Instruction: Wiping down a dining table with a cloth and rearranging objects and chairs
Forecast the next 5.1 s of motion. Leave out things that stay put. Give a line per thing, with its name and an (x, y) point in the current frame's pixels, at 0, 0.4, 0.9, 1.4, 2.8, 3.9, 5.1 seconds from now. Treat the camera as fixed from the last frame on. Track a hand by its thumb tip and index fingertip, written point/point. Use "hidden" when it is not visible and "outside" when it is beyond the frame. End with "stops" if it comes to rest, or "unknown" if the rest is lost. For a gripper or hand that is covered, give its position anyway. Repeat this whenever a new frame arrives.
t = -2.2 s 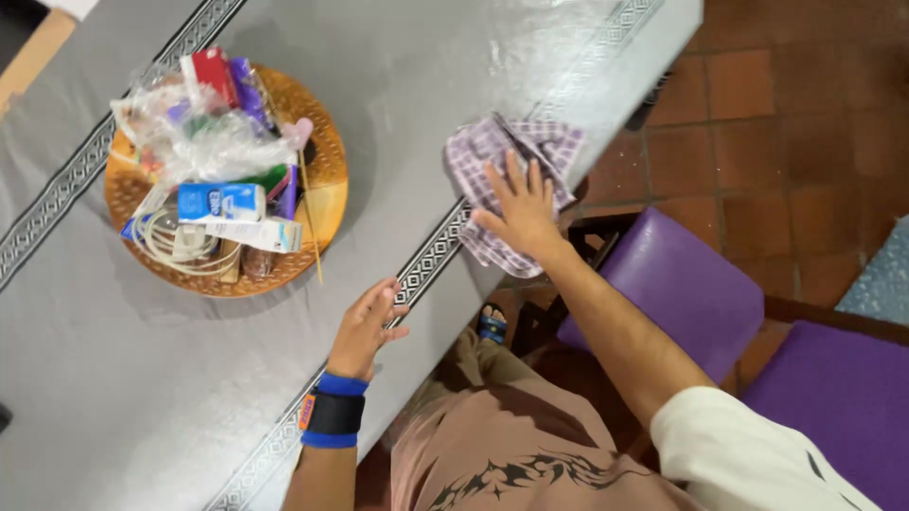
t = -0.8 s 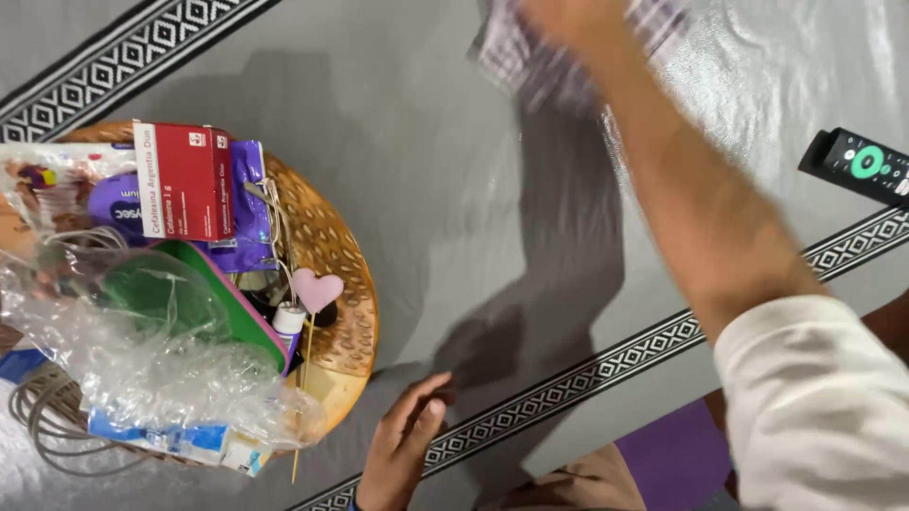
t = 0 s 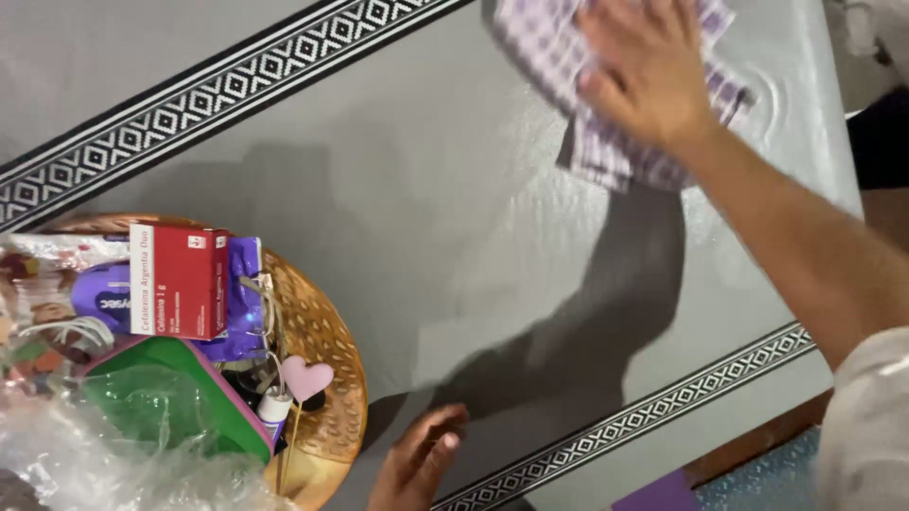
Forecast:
purple checkered cloth: (618, 85) (398, 58) (441, 342) outside outside outside outside
left hand: (451, 438)/(464, 411) (435, 450)/(448, 422) outside/(444, 487) outside outside outside unknown
right hand: (576, 133)/(566, 75) (350, 3)/(375, 68) (379, 385)/(356, 351) outside outside outside outside

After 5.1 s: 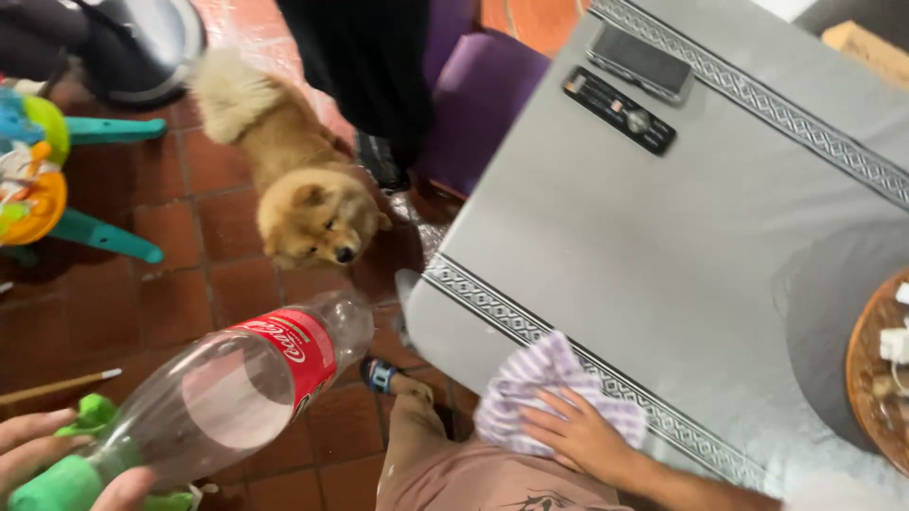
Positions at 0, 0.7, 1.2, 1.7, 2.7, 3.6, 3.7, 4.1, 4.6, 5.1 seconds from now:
purple checkered cloth: (554, 402) (351, 392) (38, 486) outside outside outside outside outside outside outside
right hand: (551, 452)/(522, 425) (359, 391)/(350, 363) (22, 469)/(15, 455) outside outside outside outside outside outside outside

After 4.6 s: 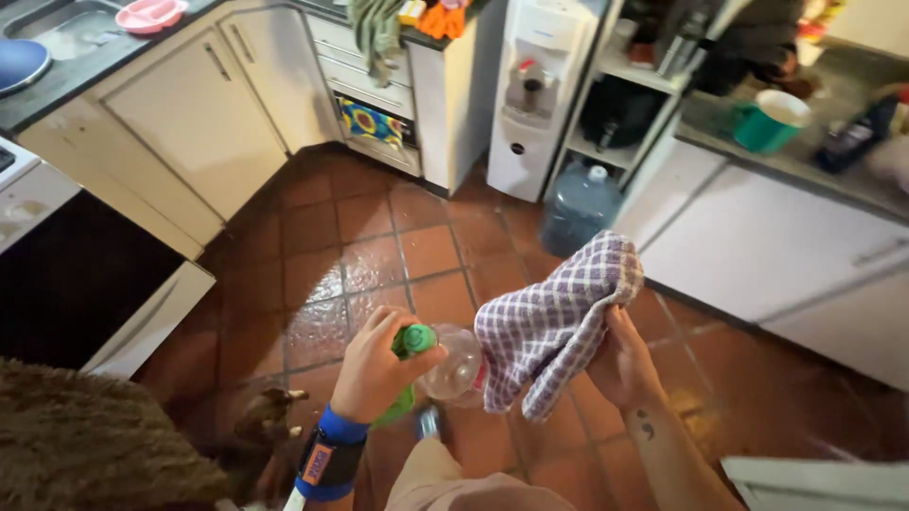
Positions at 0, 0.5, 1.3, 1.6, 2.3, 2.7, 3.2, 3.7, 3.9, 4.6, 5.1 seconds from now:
purple checkered cloth: (557, 324) (445, 148) outside outside outside outside outside outside outside hidden hidden
bright green cloth: (396, 405) (334, 174) (302, 20) outside outside outside outside outside outside hidden hidden
empty Coca-Cola bottle with green cap: (447, 362) (358, 140) outside outside outside outside outside outside outside (493, 9) (640, 75)
left hand: (443, 352)/(420, 338) (363, 139)/(344, 128) outside outside outside outside outside outside outside (467, 13)/(521, 10) (609, 77)/(670, 75)
right hand: (611, 305)/(586, 288) (472, 121)/(460, 117) outside outside outside outside outside outside outside outside/(524, 11) (615, 61)/(683, 84)

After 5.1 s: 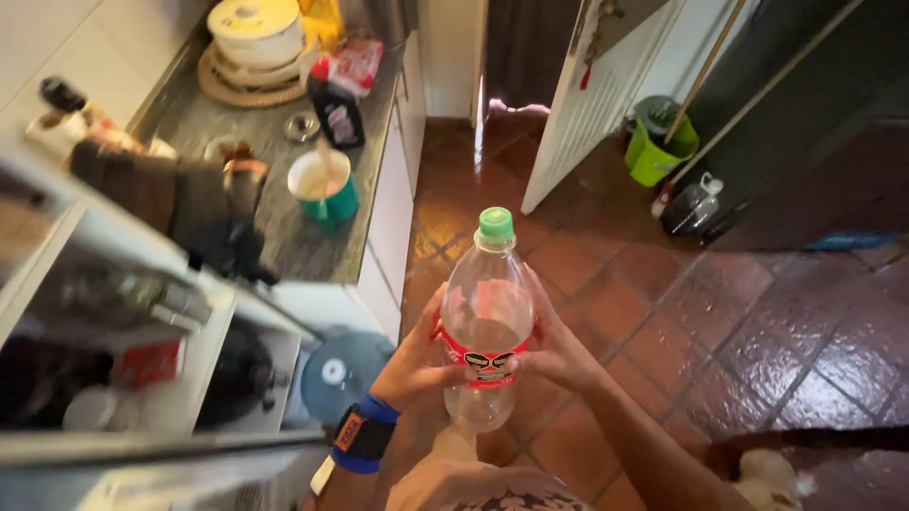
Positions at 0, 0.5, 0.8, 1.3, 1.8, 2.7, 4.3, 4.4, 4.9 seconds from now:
empty Coca-Cola bottle with green cap: (487, 326) (481, 101) (484, 26) outside outside outside outside outside outside
white door with barred window: (596, 85) (596, 85) (596, 85) outside (683, 1) outside hidden hidden hidden
gray curtain: (525, 50) (525, 50) (525, 50) (525, 50) (525, 50) outside (501, 32) stops
left hand: (474, 380)/(445, 285) (481, 132)/(465, 72) (490, 38)/(473, 5) outside outside outside outside outside outside
right hand: (500, 375)/(520, 260) (486, 116)/(514, 68) (522, 17)/(516, 10) (533, 57)/(533, 40) (550, 66)/(558, 61) outside outside outside outside

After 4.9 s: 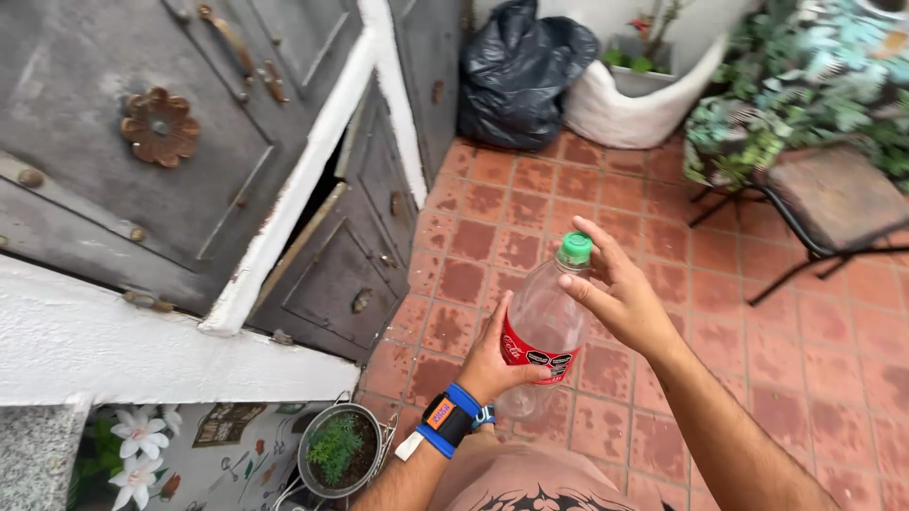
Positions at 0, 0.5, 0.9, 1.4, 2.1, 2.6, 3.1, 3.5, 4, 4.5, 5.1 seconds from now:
empty Coca-Cola bottle with green cap: (543, 329) (482, 194) (472, 156) (420, 173) hidden hidden hidden hidden hidden hidden hidden
small gray metal cabinet door: (327, 284) (327, 284) (326, 271) (356, 299) (357, 311) (377, 322) (343, 275) (338, 265) (338, 265) (338, 265) hidden
left hand: (552, 378)/(510, 291) (419, 237)/(393, 211) (351, 221)/(316, 203) (395, 263)/(383, 246) (398, 341)/(372, 356) (422, 320)/(409, 327) (357, 253)/(362, 255) (353, 295)/(351, 294) outside outside unknown
right hand: (562, 285)/(576, 219) (494, 191)/(487, 151) (485, 164)/(474, 138) (448, 162)/(444, 142) (332, 245)/(318, 250) (352, 249)/(338, 251) (439, 198)/(429, 199) (397, 217)/(386, 214) (306, 344)/(293, 351) outside outside

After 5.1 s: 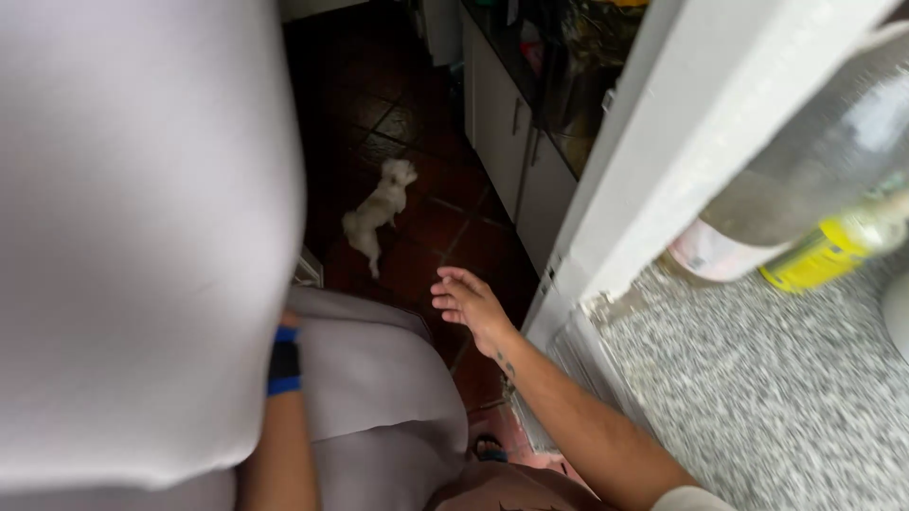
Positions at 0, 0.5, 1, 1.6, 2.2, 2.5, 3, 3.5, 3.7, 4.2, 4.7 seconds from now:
gray curtain: (156, 255) (241, 312) (241, 312) hidden hidden hidden hidden hidden hidden hidden hidden
right hand: (448, 281)/(440, 276) (364, 174)/(358, 178) (365, 86)/(358, 93) outside/(367, 6) outside outside outside (12, 14)/(14, 27) outside outside outside

